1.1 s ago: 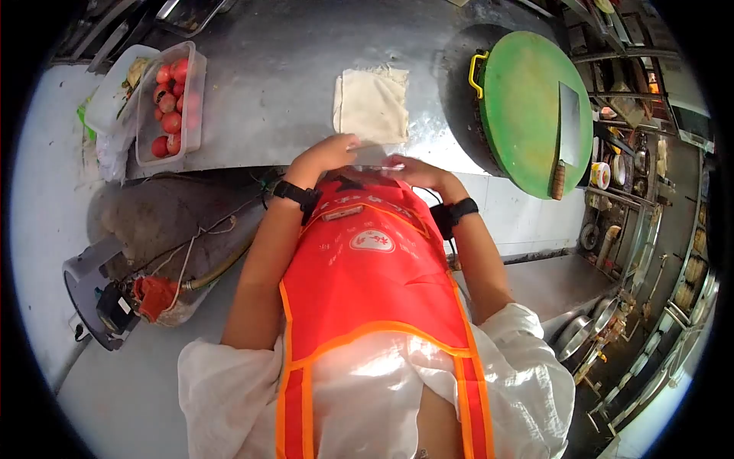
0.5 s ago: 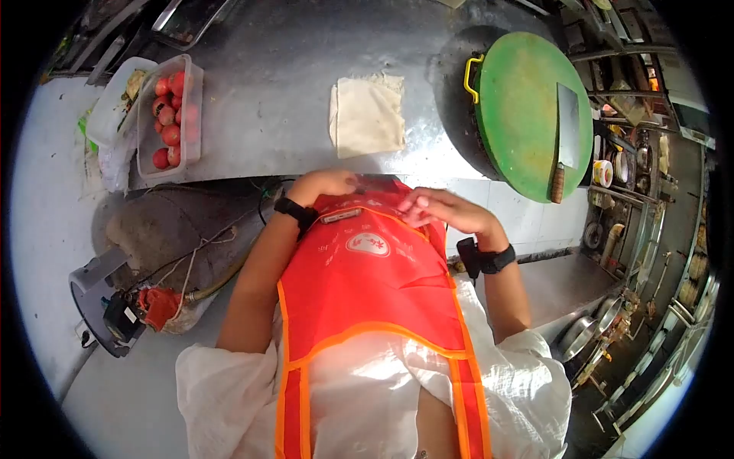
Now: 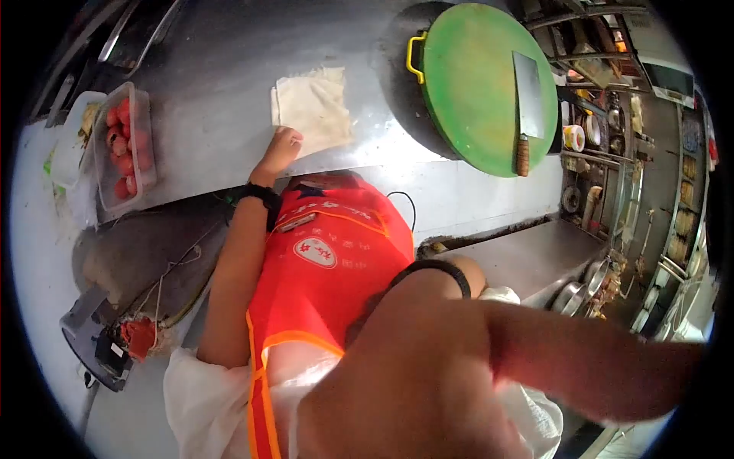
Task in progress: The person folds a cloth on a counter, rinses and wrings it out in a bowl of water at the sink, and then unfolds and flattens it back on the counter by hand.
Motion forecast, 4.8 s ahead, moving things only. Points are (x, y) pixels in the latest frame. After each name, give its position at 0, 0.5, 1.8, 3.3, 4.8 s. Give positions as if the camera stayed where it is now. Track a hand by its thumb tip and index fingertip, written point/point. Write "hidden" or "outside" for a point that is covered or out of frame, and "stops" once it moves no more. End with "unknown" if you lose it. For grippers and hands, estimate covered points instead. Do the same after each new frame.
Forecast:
left hand: (295, 143)/(301, 136) (294, 149)/(300, 141) (292, 147)/(300, 141) (293, 152)/(299, 145) (315, 391)/(351, 362)
right hand: (524, 408)/(410, 400) outside/(416, 435) outside/(394, 429) (346, 452)/(332, 438) (353, 164)/(347, 154)

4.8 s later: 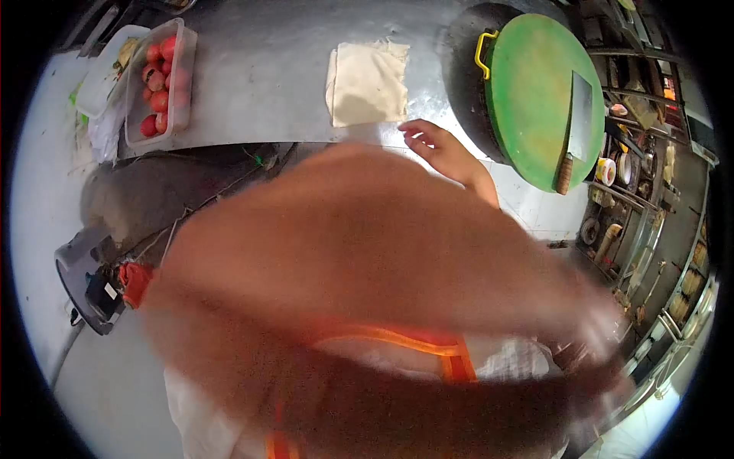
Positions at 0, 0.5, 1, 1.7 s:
right hand: (411, 140)/(405, 130) (410, 159)/(405, 147) unknown

